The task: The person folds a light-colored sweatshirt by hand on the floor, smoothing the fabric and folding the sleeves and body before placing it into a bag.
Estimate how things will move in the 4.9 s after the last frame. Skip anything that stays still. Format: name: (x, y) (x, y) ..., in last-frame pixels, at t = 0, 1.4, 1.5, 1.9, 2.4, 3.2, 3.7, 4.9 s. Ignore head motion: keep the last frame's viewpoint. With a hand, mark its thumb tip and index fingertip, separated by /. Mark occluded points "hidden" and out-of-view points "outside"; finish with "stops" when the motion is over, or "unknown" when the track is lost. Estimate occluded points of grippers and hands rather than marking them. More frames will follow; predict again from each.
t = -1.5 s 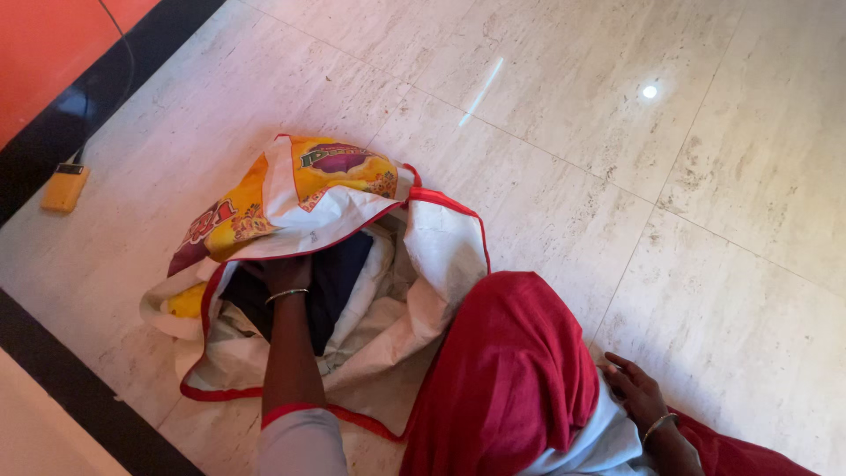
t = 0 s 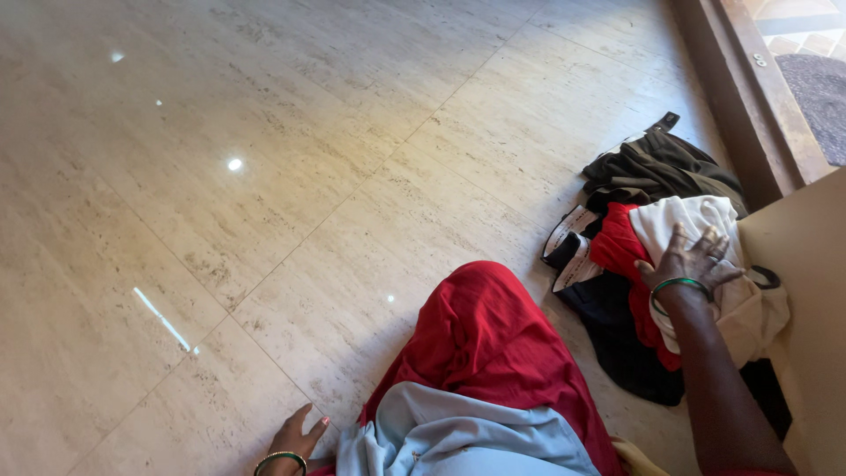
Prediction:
cream sweatshirt with dark trim: (714, 271) (308, 345) (302, 338) (299, 354) (303, 342) (291, 332) (292, 337) (300, 337)
left hand: (330, 416)/(309, 400) (210, 423)/(227, 419) (209, 422)/(231, 416) (243, 412)/(249, 416) (266, 416)/(264, 408) (148, 447)/(154, 437) (340, 411)/(315, 380) (266, 398)/(265, 396)
right hand: (635, 267)/(681, 221) (356, 286)/(348, 276) (362, 290)/(357, 283) (333, 379)/(322, 352) (332, 433)/(306, 411) (442, 217)/(475, 184) (322, 368)/(300, 352) (333, 418)/(326, 415)

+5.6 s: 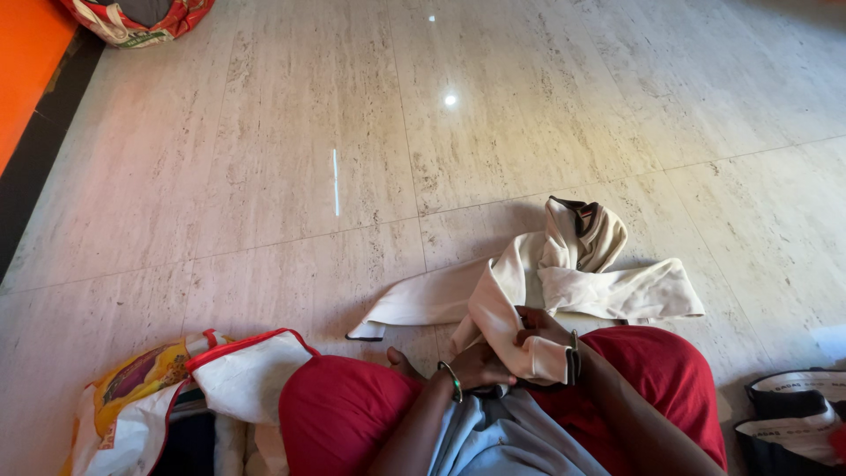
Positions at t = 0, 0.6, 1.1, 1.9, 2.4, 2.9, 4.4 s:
cream sweatshirt with dark trim: (529, 288) (530, 293) (541, 297) (463, 284) (485, 348) (525, 296) (513, 220)
left hand: (512, 384)/(515, 352) (495, 361)/(494, 322) (506, 411)/(490, 366) (389, 311)/(391, 284) (473, 475)/(489, 443) (474, 433)/(465, 384) (378, 238)/(352, 218)
right hand: (514, 340)/(499, 315) (526, 330)/(512, 293) (515, 347)/(499, 334) (526, 290)/(529, 278) (480, 302)/(490, 263) (612, 218)/(593, 217) (620, 151)/(612, 147)

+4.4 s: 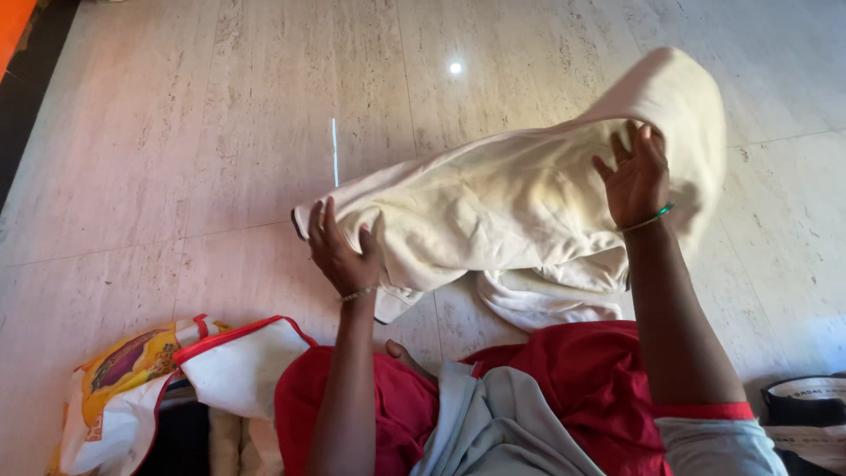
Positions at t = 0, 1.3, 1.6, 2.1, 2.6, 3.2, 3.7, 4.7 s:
cream sweatshirt with dark trim: (522, 212) (495, 236) (484, 234) (498, 222) (490, 212) stops
left hand: (373, 228)/(345, 206) (402, 322)/(396, 307) (433, 327)/(401, 269) (441, 306)/(404, 257) (423, 267)/(401, 245) (425, 269)/(402, 246) (425, 266)/(402, 244) (457, 249)/(434, 223)
right hand: (648, 137)/(637, 130) (738, 302)/(765, 289) (537, 275)/(547, 241) (576, 222)/(609, 205) (536, 213)/(552, 186) (572, 98)/(585, 78) (556, 212)/(573, 186) (529, 236)/(551, 211)

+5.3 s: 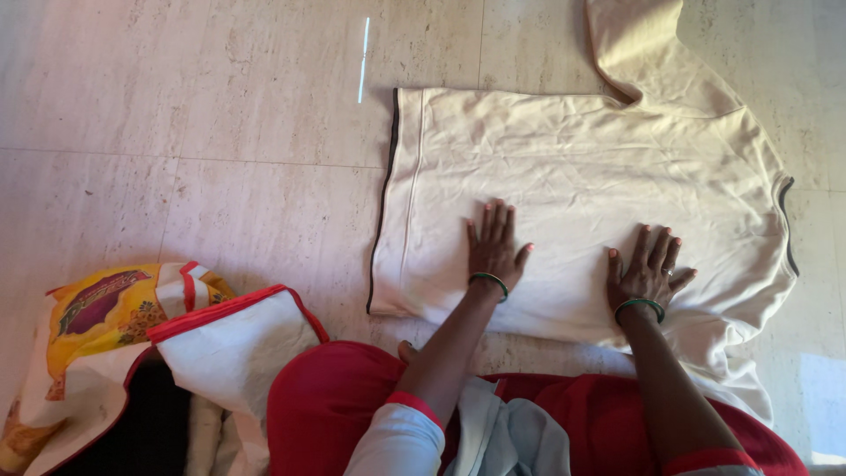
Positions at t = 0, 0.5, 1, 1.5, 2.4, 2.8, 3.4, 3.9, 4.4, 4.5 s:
cream sweatshirt with dark trim: (582, 209) (585, 208) (582, 207) (586, 197) (576, 214) (588, 213) (566, 198) (568, 201) (575, 206) (576, 206)
left hand: (525, 243)/(504, 203) (456, 208)/(426, 179) (463, 205)/(433, 176) (465, 194)/(437, 166) (459, 284)/(438, 250) (452, 275)/(421, 241) (451, 266)/(418, 233) (454, 267)/(422, 235) (428, 269)/(409, 244) (398, 304)/(384, 261)
right hand: (612, 251)/(648, 225) (617, 246)/(653, 221) (623, 240)/(659, 215) (625, 226)/(662, 200) (552, 294)/(584, 262) (520, 299)/(540, 262) (629, 254)/(679, 243) (653, 278)/(691, 254) outside/(776, 468) outside

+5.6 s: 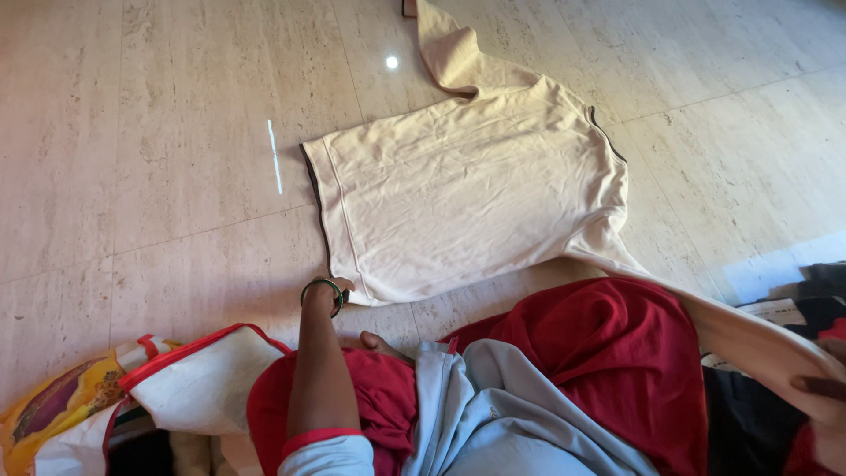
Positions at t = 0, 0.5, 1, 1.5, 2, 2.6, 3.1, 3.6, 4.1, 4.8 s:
cream sweatshirt with dark trim: (465, 188) (469, 197) (465, 177) (455, 177) (464, 189) (465, 193) (468, 202) (473, 202) (464, 206) (466, 204)
left hand: (348, 290)/(337, 292) (313, 251)/(315, 247) (326, 217)/(320, 218) (336, 242)/(307, 235) (324, 248)/(311, 259) (305, 248)/(301, 265) (302, 263)/(299, 272) (356, 239)/(338, 230) (419, 258)/(398, 231) (423, 253)/(400, 227)
right hand: (724, 337)/(742, 336) (564, 299)/(567, 287) (612, 151)/(609, 138) (548, 159)/(549, 140) (604, 187)/(610, 200) (610, 198)/(622, 212) (616, 210)/(626, 224) (544, 207)/(563, 189) (454, 249)/(463, 217) (561, 200)/(591, 183)

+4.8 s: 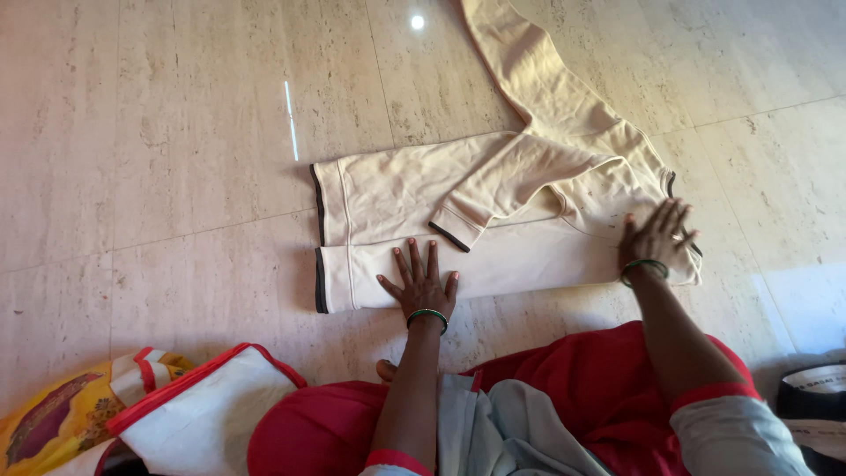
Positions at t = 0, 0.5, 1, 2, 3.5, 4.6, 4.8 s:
cream sweatshirt with dark trim: (509, 214) (505, 205) (513, 208) (523, 216) stops
left hand: (455, 269)/(432, 237) (452, 266)/(428, 233) (528, 268)/(509, 233) (333, 289)/(323, 290) (339, 320)/(324, 309) (326, 306)/(321, 298) (322, 316)/(319, 304)
right hand: (623, 215)/(662, 197) (578, 233)/(590, 195) (596, 234)/(610, 199) (603, 239)/(618, 207) (594, 239)/(618, 208) stops

